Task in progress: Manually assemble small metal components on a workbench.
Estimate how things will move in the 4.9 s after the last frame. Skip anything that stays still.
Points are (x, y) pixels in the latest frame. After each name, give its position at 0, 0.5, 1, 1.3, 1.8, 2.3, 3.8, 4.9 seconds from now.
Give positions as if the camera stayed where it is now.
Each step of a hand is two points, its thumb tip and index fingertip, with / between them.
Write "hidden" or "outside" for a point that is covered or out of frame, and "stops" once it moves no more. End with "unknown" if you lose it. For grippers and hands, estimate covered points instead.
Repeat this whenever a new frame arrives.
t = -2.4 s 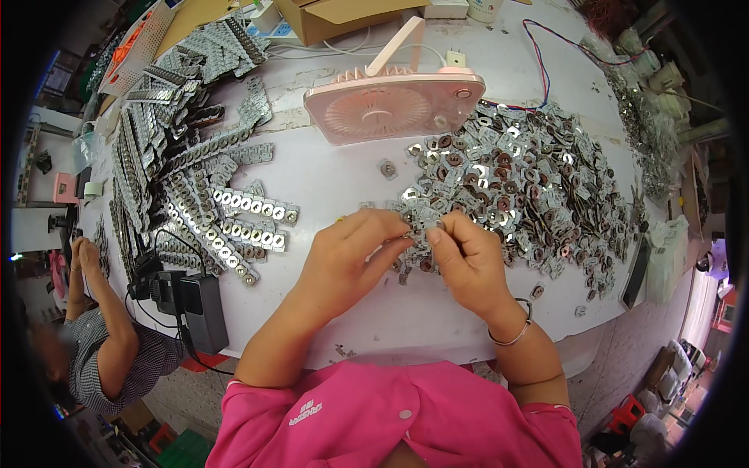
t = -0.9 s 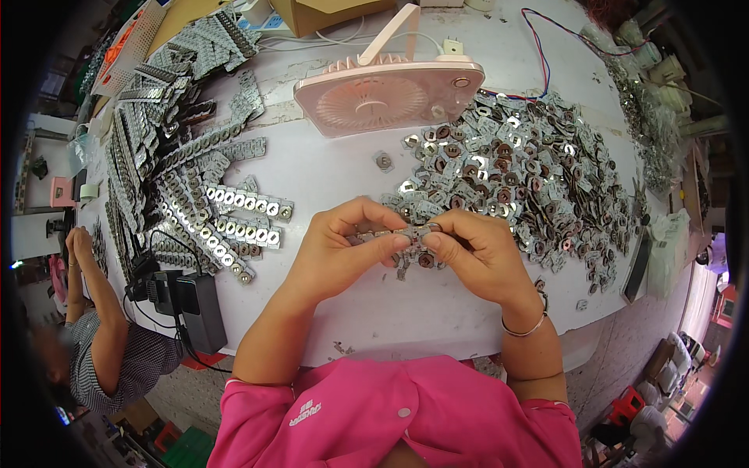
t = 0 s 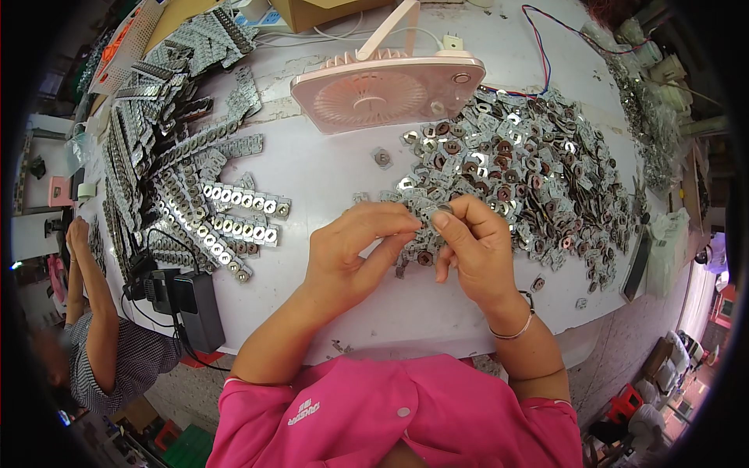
short strip of metal components: (415, 227) (386, 229) (385, 233) (387, 234) (415, 222) (419, 221) (404, 239) (420, 218)
left hand: (402, 238)/(412, 221) (398, 234)/(393, 219) (395, 238)/(385, 225) (393, 242)/(384, 230) (403, 237)/(403, 221) (405, 239)/(411, 224) (400, 249)/(397, 234) (401, 229)/(403, 213)
right hand: (439, 214)/(435, 228) (432, 238)/(428, 234) (429, 238)/(423, 239) (421, 246)/(420, 254) (432, 223)/(432, 239) (438, 214)/(436, 236) (436, 226)/(428, 246) (437, 216)/(434, 236)

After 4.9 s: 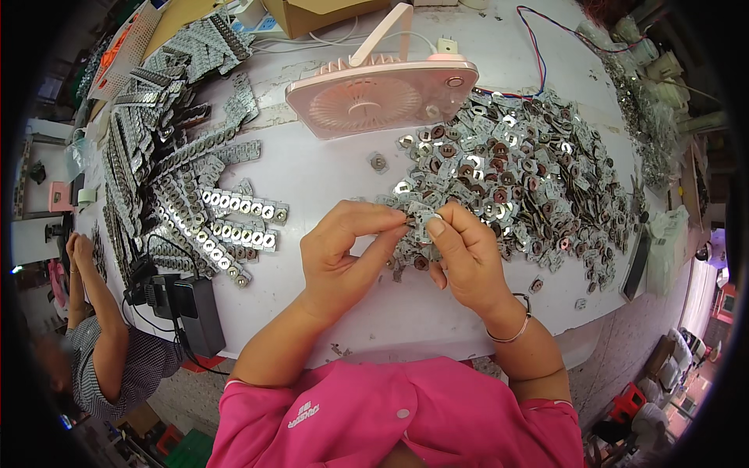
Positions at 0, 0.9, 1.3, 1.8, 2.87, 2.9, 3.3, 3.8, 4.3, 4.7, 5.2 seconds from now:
short strip of metal components: (415, 221) (405, 236) (407, 235) (413, 218) (414, 221) (414, 224) (416, 236) (417, 233) (428, 218) hidden hidden
long strip of metal components: (243, 205) (243, 205) (243, 205) (243, 205) (243, 205) (243, 205) (243, 205) (243, 205) (243, 205) (254, 214) (210, 186)
left hand: (397, 233)/(398, 217) (390, 240)/(386, 226) (394, 239)/(389, 228) (395, 240)/(398, 221) (399, 232)/(402, 212) (399, 232)/(401, 211) (400, 240)/(409, 224) (400, 235)/(407, 218) (413, 240)/(410, 217) (242, 219)/(260, 194) (247, 175)/(234, 165)
right hand: (432, 219)/(429, 239) (430, 242)/(425, 247) (417, 243)/(419, 255) (426, 226)/(430, 244) (435, 221)/(435, 222) (430, 227)/(430, 226) (425, 229)/(417, 239) (426, 223)/(420, 237) (439, 214)/(438, 222) (489, 195)/(496, 199) (437, 234)/(439, 237)

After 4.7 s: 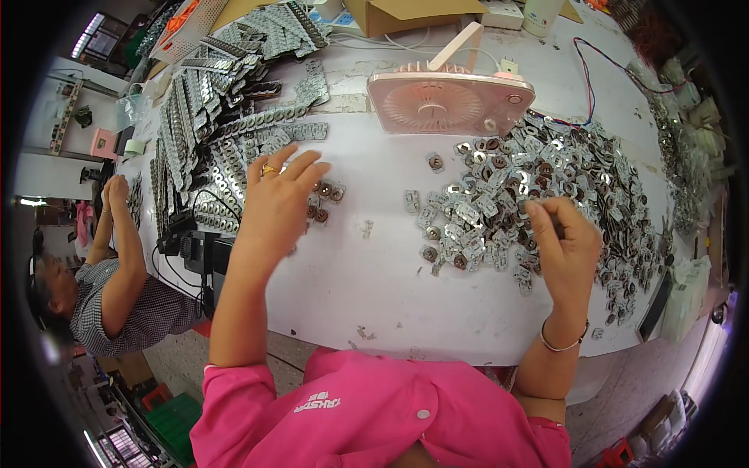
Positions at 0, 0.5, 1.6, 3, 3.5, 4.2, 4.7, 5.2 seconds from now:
long strip of metal components: (314, 187) (287, 147) (395, 215) (390, 224) (401, 231) (388, 235) (388, 220) (395, 220)
left hand: (300, 191)/(322, 171) (322, 145)/(314, 133) (458, 245)/(454, 228) (438, 232)/(440, 218) (436, 236)/(436, 230) (435, 252)/(438, 246) (441, 227)/(449, 214) (439, 227)/(458, 204)
right hand: (532, 207)/(537, 213) (482, 233)/(483, 238) (484, 247)/(483, 246) (481, 231)/(481, 224) (477, 235)/(475, 235) (462, 249)/(461, 252) (476, 226)/(473, 234) (486, 215)/(488, 220)

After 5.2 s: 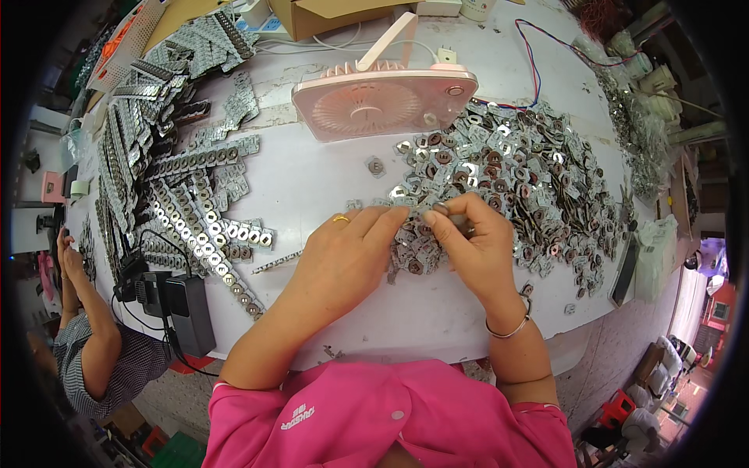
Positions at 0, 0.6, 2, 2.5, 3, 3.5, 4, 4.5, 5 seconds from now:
long strip of metal components: (339, 238) (337, 253) (344, 236) (346, 239) (317, 241) (382, 226) (354, 234) (354, 246) (345, 253)
left hand: (388, 235)/(404, 210) (374, 252)/(375, 246) (393, 237)/(398, 225) (390, 238)/(400, 223) (380, 256)/(391, 195) (456, 230)/(478, 181) (377, 237)/(384, 221) (377, 249)/(374, 236) (367, 255)/(363, 248)
right hand: (435, 215)/(439, 220) (420, 258)/(418, 258) (427, 227)/(426, 247) (428, 224)/(425, 241) (525, 200)/(528, 206) (576, 212)/(573, 210) (462, 291)/(460, 286) (419, 241)/(422, 235) (408, 254)/(406, 242)

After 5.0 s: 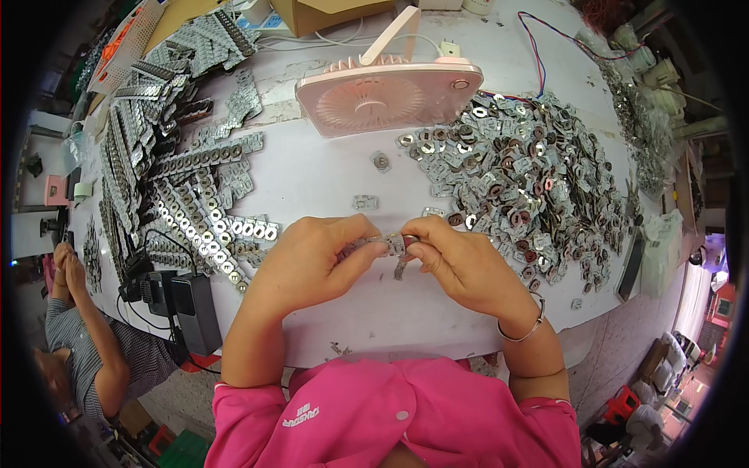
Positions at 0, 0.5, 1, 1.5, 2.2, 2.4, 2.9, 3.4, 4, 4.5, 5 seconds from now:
long strip of metal components: (351, 249) (351, 254) (343, 239) (346, 242) (367, 243) (363, 238) (359, 251) (353, 238) (362, 235) (360, 244) (360, 253)
left hand: (373, 251)/(369, 244) (390, 261)/(385, 255) (385, 240)/(389, 228) (386, 246)/(397, 225) (388, 243)/(392, 233) (379, 238)/(382, 234) (377, 254)/(378, 248) (389, 238)/(393, 226) (390, 237)/(401, 217) (374, 251)/(374, 243) (381, 259)/(377, 258)
right hand: (414, 249)/(412, 237) (411, 251)/(406, 252) (420, 232)/(423, 237) (425, 220)/(426, 233) (429, 225)/(426, 223) (431, 227)/(426, 226) (418, 248)/(417, 248) (425, 225)/(428, 228) (433, 212)/(437, 218) (425, 239)/(422, 236) (409, 255)/(405, 254)

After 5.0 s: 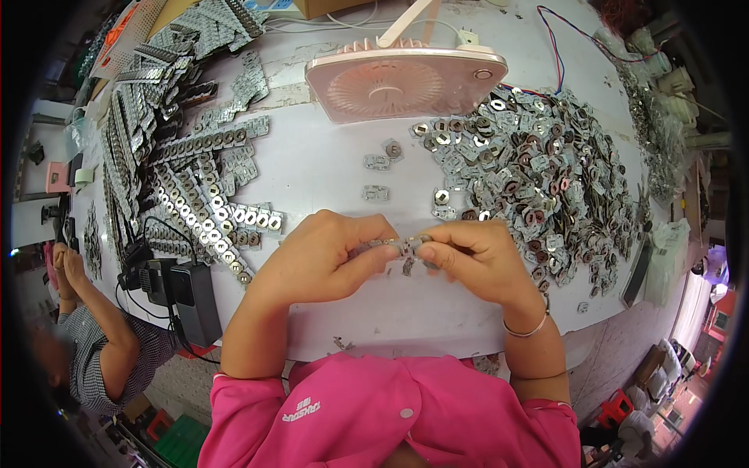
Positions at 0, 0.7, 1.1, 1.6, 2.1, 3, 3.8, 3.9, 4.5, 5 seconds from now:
long strip of metal components: (369, 247) (371, 228) (381, 229) (384, 226) (388, 259) (412, 213) (405, 232) (406, 229) (421, 214) (407, 215)
left hand: (391, 254)/(387, 253) (405, 228)/(401, 222) (401, 236)/(412, 218) (384, 237)/(389, 222) (400, 272)/(404, 265) (405, 229)/(412, 211) (411, 250)/(410, 236) (410, 241)/(410, 222) (402, 224)/(414, 206) (402, 226)/(407, 210)
right hand: (420, 252)/(416, 250) (436, 220)/(436, 231) (439, 211)/(437, 223) (433, 231)/(429, 224) (432, 248)/(419, 255) (447, 209)/(449, 213) (434, 230)/(432, 240) (440, 223)/(439, 229) (447, 215)/(442, 224) (448, 211)/(448, 211)

